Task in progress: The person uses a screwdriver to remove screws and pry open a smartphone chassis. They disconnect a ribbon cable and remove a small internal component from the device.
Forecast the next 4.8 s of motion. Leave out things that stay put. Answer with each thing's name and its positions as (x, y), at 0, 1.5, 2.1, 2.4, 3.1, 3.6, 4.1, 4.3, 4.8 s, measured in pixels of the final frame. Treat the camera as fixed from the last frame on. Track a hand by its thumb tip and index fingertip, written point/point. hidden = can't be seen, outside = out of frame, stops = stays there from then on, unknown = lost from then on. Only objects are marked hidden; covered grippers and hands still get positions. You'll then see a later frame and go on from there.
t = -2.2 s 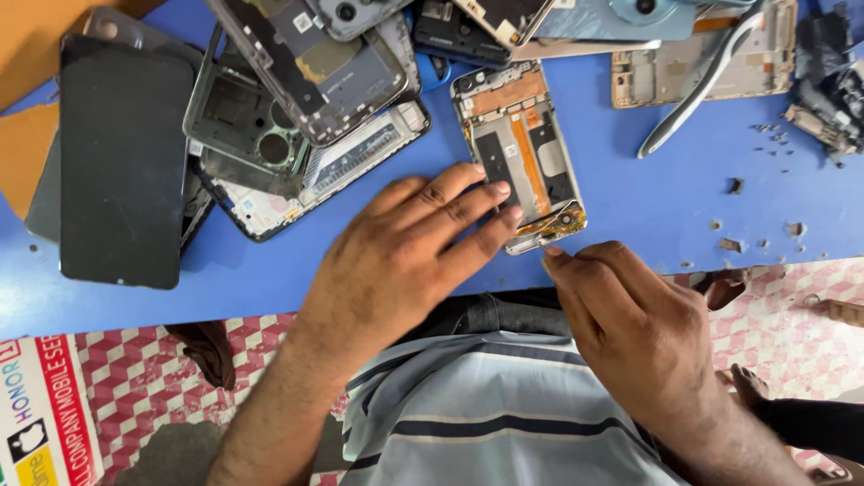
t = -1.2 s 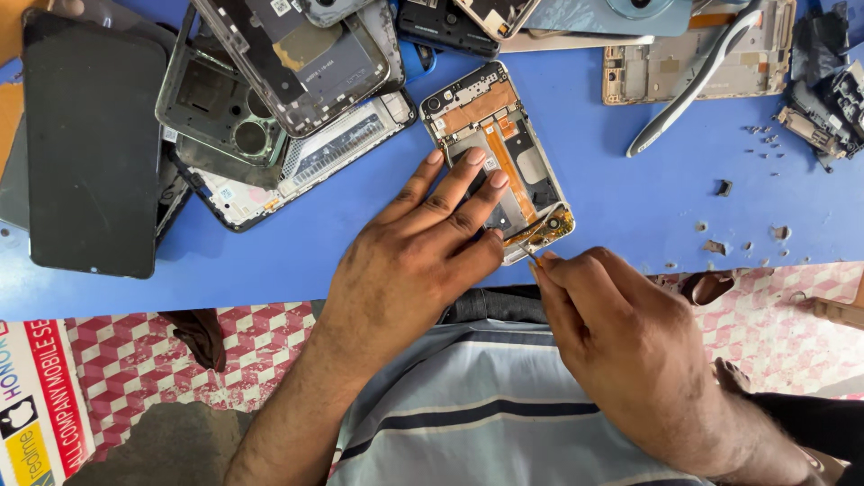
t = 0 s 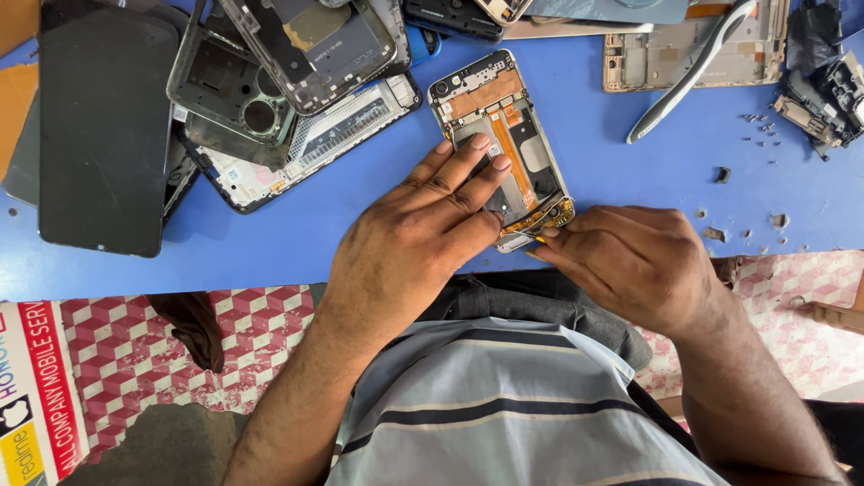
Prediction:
open smartphone chassis: (502, 151) (506, 156) (502, 152) (504, 155) (504, 152) (502, 155) (503, 154) (503, 156) (494, 169)
gold precision screwdriver: (539, 239) (537, 244) (532, 242) (533, 245) (545, 251) (543, 252) (540, 253) (542, 253) (554, 248)
left hand: (489, 227)/(484, 221) (487, 226)/(486, 225) (482, 227)/(486, 223) (483, 230)/(479, 229) (484, 230)/(480, 229) (486, 240)/(480, 229) (487, 232)/(480, 227) (484, 232)/(480, 229) (502, 246)/(501, 231)
right hand: (536, 257)/(561, 247) (540, 252)/(557, 246) (545, 264)/(557, 255) (533, 258)/(548, 247) (547, 258)/(558, 253) (540, 254)/(562, 271) (541, 267)/(551, 274) (546, 275)/(556, 280) (561, 282)/(565, 268)

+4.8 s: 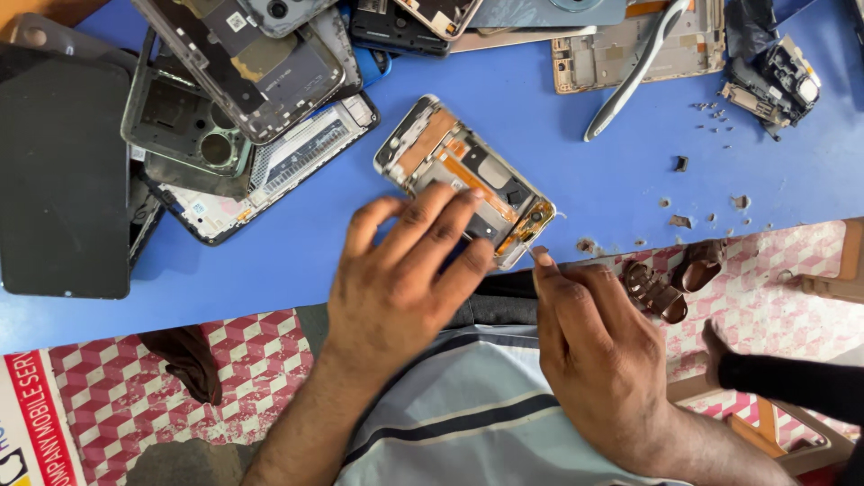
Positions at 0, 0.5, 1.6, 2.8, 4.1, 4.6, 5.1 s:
open smartphone chassis: (464, 181) (457, 200) (455, 198) (455, 195) (431, 162) (426, 158) (422, 159)
gold precision screwdriver: (532, 254) (546, 246) (560, 241) (564, 221) (561, 227) (555, 236) (549, 249)
small circuit board with orange ribbon cable: (529, 224) (529, 224) (529, 224) (529, 224) (520, 244) stops
left hand: (479, 257)/(477, 241) (497, 267)/(491, 254) (504, 268)/(489, 253) (503, 264)/(495, 247) (531, 216)/(528, 208) (528, 211)/(529, 199) (536, 215)/(525, 210)
right hand: (542, 287)/(544, 273) (551, 257)/(566, 256) (570, 262)/(579, 252) (575, 232)/(584, 217) (572, 245)/(579, 223) (564, 251)/(571, 232) (551, 257)/(565, 240)

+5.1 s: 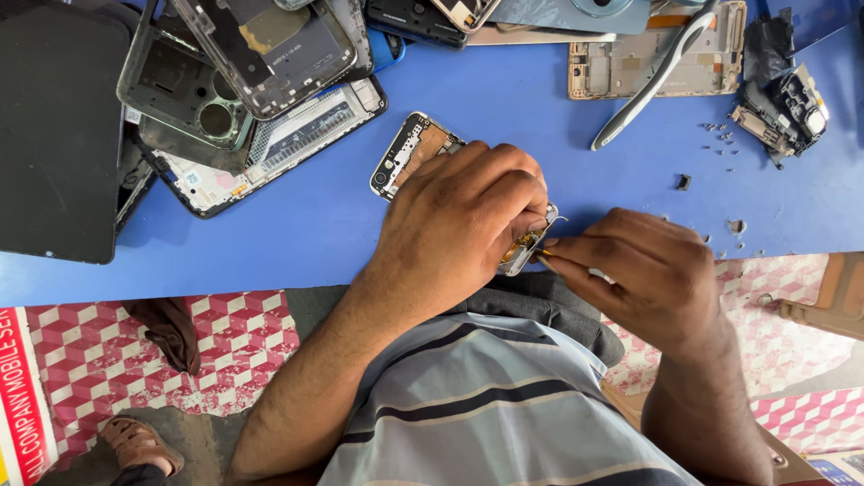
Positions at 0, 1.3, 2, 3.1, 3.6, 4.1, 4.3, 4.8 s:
gold precision screwdriver: (545, 252) (558, 258) (568, 245) (550, 248) (551, 251) (563, 251) (579, 251) (579, 253)
right hand: (547, 260)/(563, 245) (560, 263)/(576, 257) (569, 257)/(585, 241) (548, 262)/(570, 244) (547, 263)/(569, 242) (552, 255)/(573, 239) stops

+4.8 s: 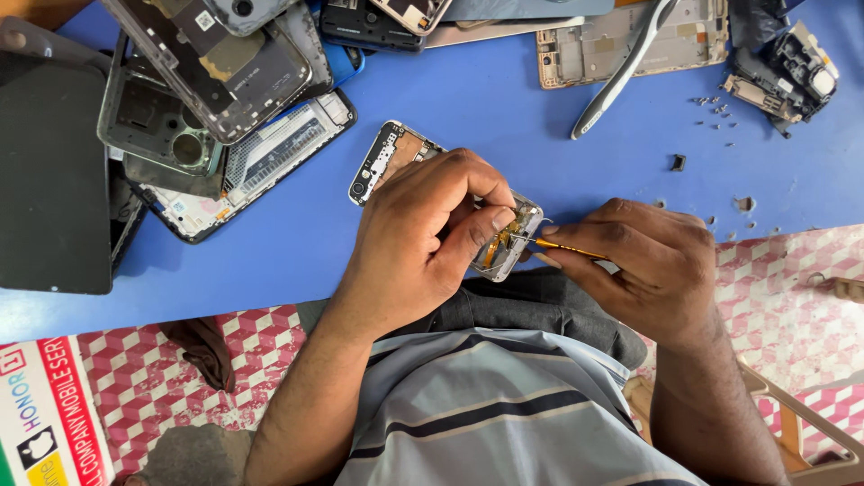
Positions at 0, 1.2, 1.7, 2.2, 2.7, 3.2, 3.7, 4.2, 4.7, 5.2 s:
open smartphone chassis: (400, 157) (449, 263) (443, 253) (443, 253) (424, 219) (436, 210) (440, 206) stops
gold precision screwdriver: (567, 248) (587, 251) (605, 208) (622, 177) (622, 151) (670, 154) (666, 155) (677, 166) (734, 237) (545, 205)
small circuit board with orange ribbon cable: (501, 238) (463, 235) (485, 260) (485, 260) (485, 260) (485, 260) (496, 261) (486, 241) (462, 235) (457, 241)
left hand: (511, 212)/(494, 207) (475, 203)/(468, 196) (421, 207)/(423, 141) (339, 232)/(310, 212) (372, 220)/(343, 176) (460, 297)/(434, 261) (460, 292)/(452, 283) (461, 278)/(442, 266) (444, 262)/(419, 253) (436, 273)/(413, 265)
right hand: (544, 254)/(560, 233) (557, 244)/(579, 226) (608, 212)/(611, 200) (619, 203)/(605, 199) (593, 203)/(578, 182) (669, 163)/(660, 118) (661, 187)/(661, 133) (648, 191)/(670, 143) (689, 204)/(690, 185) (456, 259)/(475, 206)

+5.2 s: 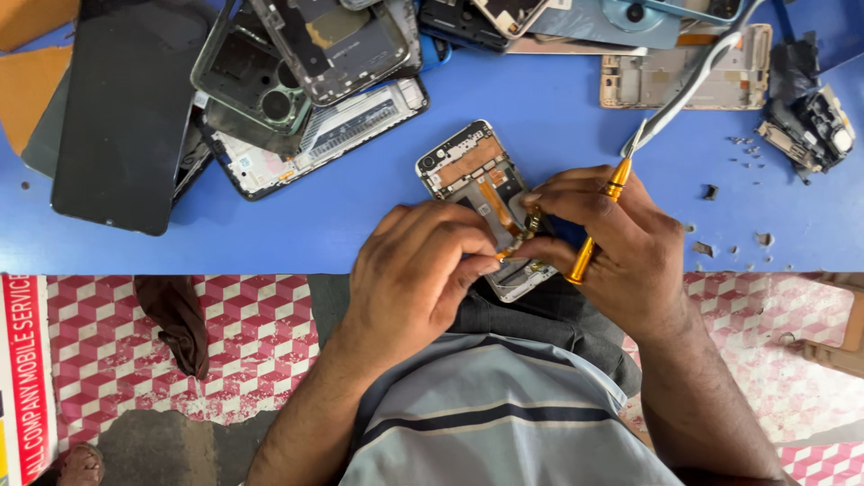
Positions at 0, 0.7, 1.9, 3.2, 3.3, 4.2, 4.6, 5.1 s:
open smartphone chassis: (486, 208) (491, 210) (499, 208) (508, 216) (506, 217) (492, 209) (482, 206) (478, 206)
gold precision screwdriver: (605, 209) (593, 202) (608, 198) (651, 228) (655, 213) (667, 184) (663, 158) (757, 212)
small circuit board with orange ribbon cable: (528, 228) (544, 245) (554, 236) (599, 260) (606, 240) (607, 197) (579, 188) (573, 185)
left hand: (497, 258)/(480, 247) (495, 283)/(471, 248) (498, 264)/(488, 246) (495, 268)/(487, 254) (495, 268)/(487, 254) (473, 264)/(459, 249) (463, 261)/(453, 241) (463, 261)/(451, 242)
right hand: (510, 252)/(541, 202) (515, 243)/(537, 227) (519, 229)/(531, 216) (514, 256)/(552, 239) (516, 241)/(559, 222) (596, 191)/(599, 194) (599, 175)/(591, 144) (661, 175)/(683, 179)

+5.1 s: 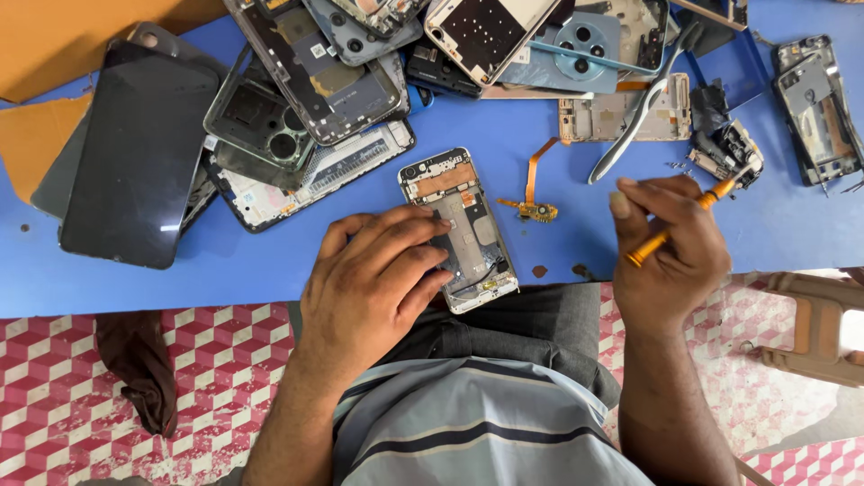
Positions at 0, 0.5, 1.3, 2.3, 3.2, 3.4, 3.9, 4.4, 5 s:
open smartphone chassis: (458, 229) (456, 224) (455, 211) (465, 221) stops
gold precision screwdriver: (686, 216) (601, 254) (625, 249) (630, 251) (597, 322) (600, 323) (697, 281) (730, 255) (727, 254)
left hand: (449, 277)/(437, 260) (455, 278)/(438, 258) (508, 273)/(505, 253) (486, 288)/(486, 279) (524, 353)/(540, 347) (527, 355)/(546, 351) (452, 291)/(453, 275) (422, 240)/(412, 230) (420, 238)/(406, 227)
right hand: (608, 192)/(625, 194) (512, 285)/(532, 249) (545, 284)/(564, 255) (556, 276)/(572, 258) (533, 372)/(546, 329) (533, 369)/(548, 340) (663, 283)/(645, 276) (697, 245)/(676, 244) (682, 254)/(674, 244)

